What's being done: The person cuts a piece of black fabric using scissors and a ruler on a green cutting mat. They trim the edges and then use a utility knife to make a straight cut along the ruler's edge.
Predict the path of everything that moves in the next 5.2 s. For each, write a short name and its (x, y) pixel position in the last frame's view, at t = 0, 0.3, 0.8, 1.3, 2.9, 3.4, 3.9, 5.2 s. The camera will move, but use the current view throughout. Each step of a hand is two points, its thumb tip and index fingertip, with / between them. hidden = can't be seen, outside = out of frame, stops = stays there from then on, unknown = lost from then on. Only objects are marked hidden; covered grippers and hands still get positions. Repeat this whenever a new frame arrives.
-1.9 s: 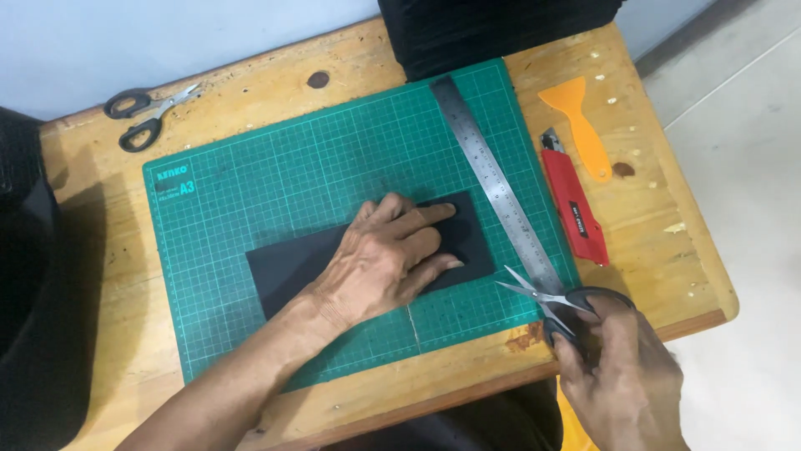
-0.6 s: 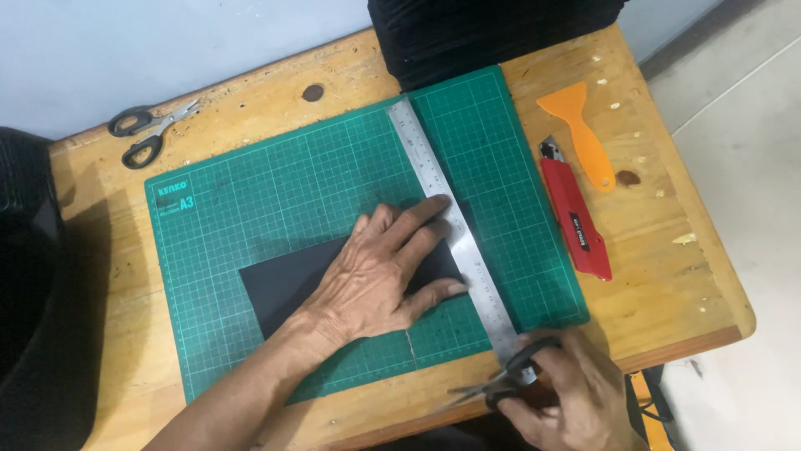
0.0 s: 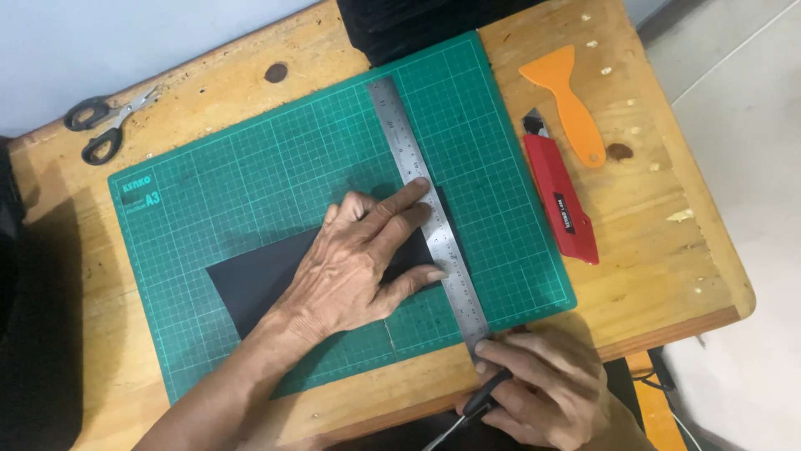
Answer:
black-handled scissors: (473, 411) (473, 417) (470, 422) (618, 170) (465, 66) stops
red utility knife: (559, 193) (559, 193) (559, 193) (559, 193) (589, 241) (670, 287) (584, 322) (528, 335)
right hand: (463, 408)/(481, 373) (470, 414)/(491, 384) (471, 415)/(496, 382) (601, 212)/(646, 156) (586, 241)/(579, 217) (664, 306)/(694, 264) (558, 339)/(546, 302) (477, 383)/(499, 331)

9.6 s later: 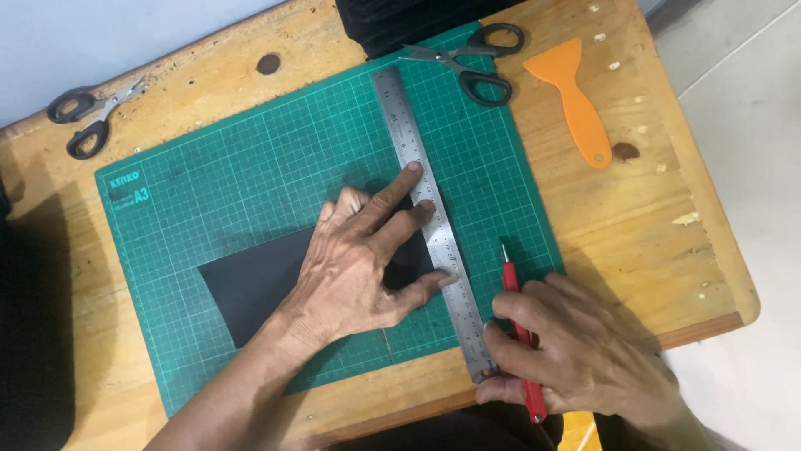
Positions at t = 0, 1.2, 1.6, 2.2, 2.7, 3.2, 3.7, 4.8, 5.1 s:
red utility knife: (523, 336) (559, 329) (537, 335) (537, 335) (538, 335) (536, 338) (535, 349) stops
left hand: (447, 283)/(429, 207) (452, 296)/(429, 207) stops
right hand: (471, 390)/(498, 338) (521, 331)/(518, 297) (489, 390)/(519, 333) (488, 389)/(518, 333) (488, 388)/(520, 335) (488, 386)/(504, 337) (485, 386)/(510, 348) (486, 409)/(500, 342) (487, 406)/(500, 342)

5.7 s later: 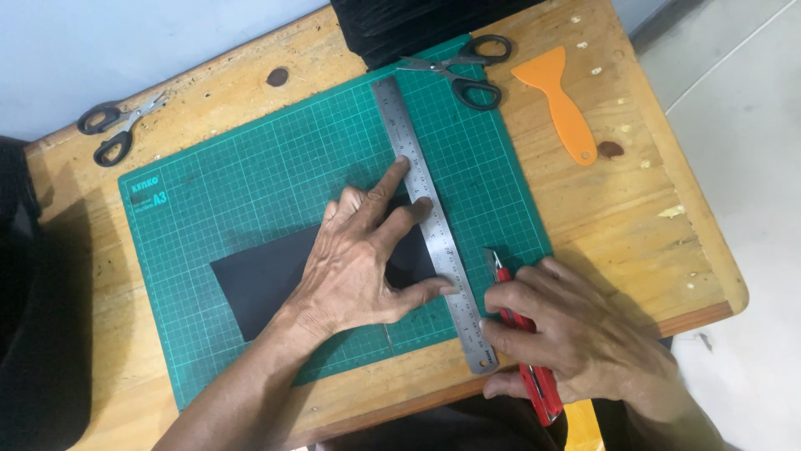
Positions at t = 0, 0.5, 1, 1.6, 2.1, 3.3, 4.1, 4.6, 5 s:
red utility knife: (524, 338) (525, 338) (525, 338) (524, 337) (556, 329) (477, 259) (479, 292) (490, 333) (499, 377)
left hand: (448, 291)/(426, 205) (447, 292)/(427, 204) (448, 291)/(426, 205) (448, 290)/(426, 206) (448, 273)/(428, 211) (451, 280)/(431, 215) stops
right hand: (482, 395)/(495, 333) (482, 396)/(494, 333) (482, 394)/(495, 331) (482, 394)/(497, 332) (497, 337)/(507, 283) (448, 251)/(444, 213) (458, 286)/(452, 243) (468, 320)/(461, 283) (480, 362)/(469, 325)

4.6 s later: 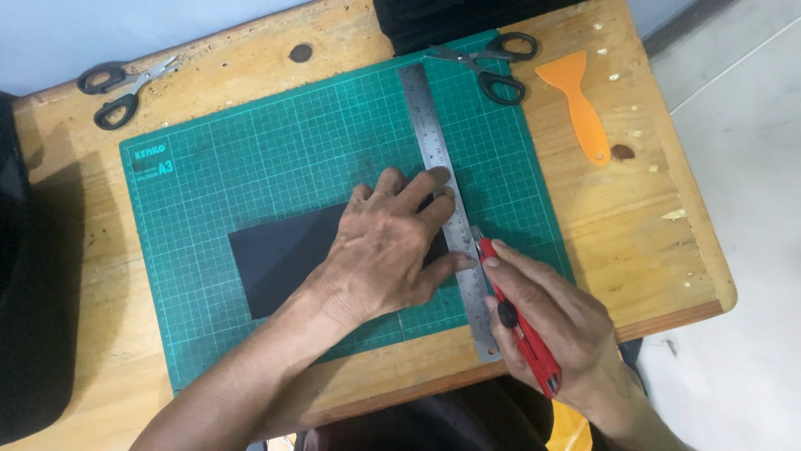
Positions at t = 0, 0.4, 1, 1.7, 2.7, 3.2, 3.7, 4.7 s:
red utility knife: (516, 313) (522, 356) (504, 241) (495, 239) (525, 358) (498, 239) (495, 240) (522, 361)
right hand: (493, 300)/(488, 264) (503, 342)/(495, 305) (479, 232)/(478, 192) (470, 235)/(469, 193) (505, 342)/(496, 298) (477, 237)/(474, 191) (469, 236)/(469, 192) (501, 347)/(492, 302)

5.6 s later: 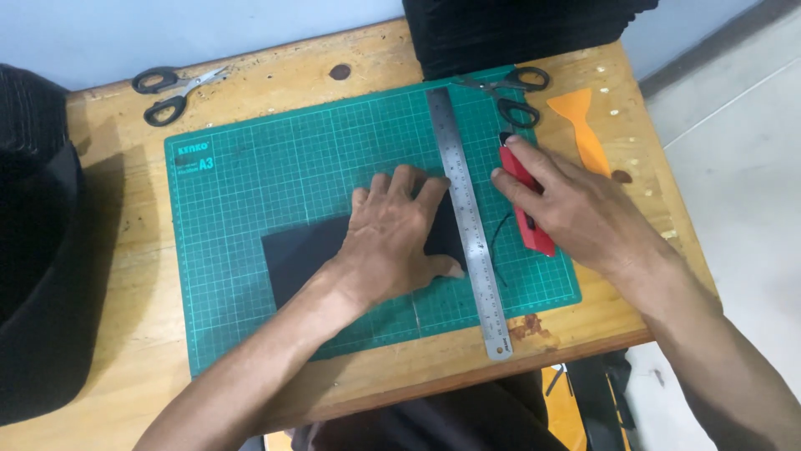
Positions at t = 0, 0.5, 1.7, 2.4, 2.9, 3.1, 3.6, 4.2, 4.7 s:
black fabric piece: (365, 251) (360, 257) (307, 243) (319, 239) (294, 222) (282, 216) (265, 202) (263, 203) (248, 192)
black-handled scissors: (503, 90) (503, 90) (503, 90) (503, 90) (511, 90) (506, 87) (412, 173) (382, 196) (374, 193)
thin black fabric offcut: (493, 244) (493, 236) hidden hidden hidden hidden (624, 290) stops
left hand: (456, 272)/(446, 185) (419, 222)/(414, 178) (353, 213)/(342, 154) (350, 169)/(348, 183) (332, 185)/(317, 167) (309, 159)/(299, 148) (300, 141)/(268, 111) (297, 154)/(273, 119) (271, 139)/(243, 98)
right hand: (541, 214)/(501, 172) (513, 269)/(502, 258) (386, 194)/(383, 203) (378, 191)/(378, 189) (530, 104)/(527, 74) (522, 111)/(537, 76) (404, 205)/(415, 204) (378, 222)/(397, 237) (370, 217)/(385, 235)

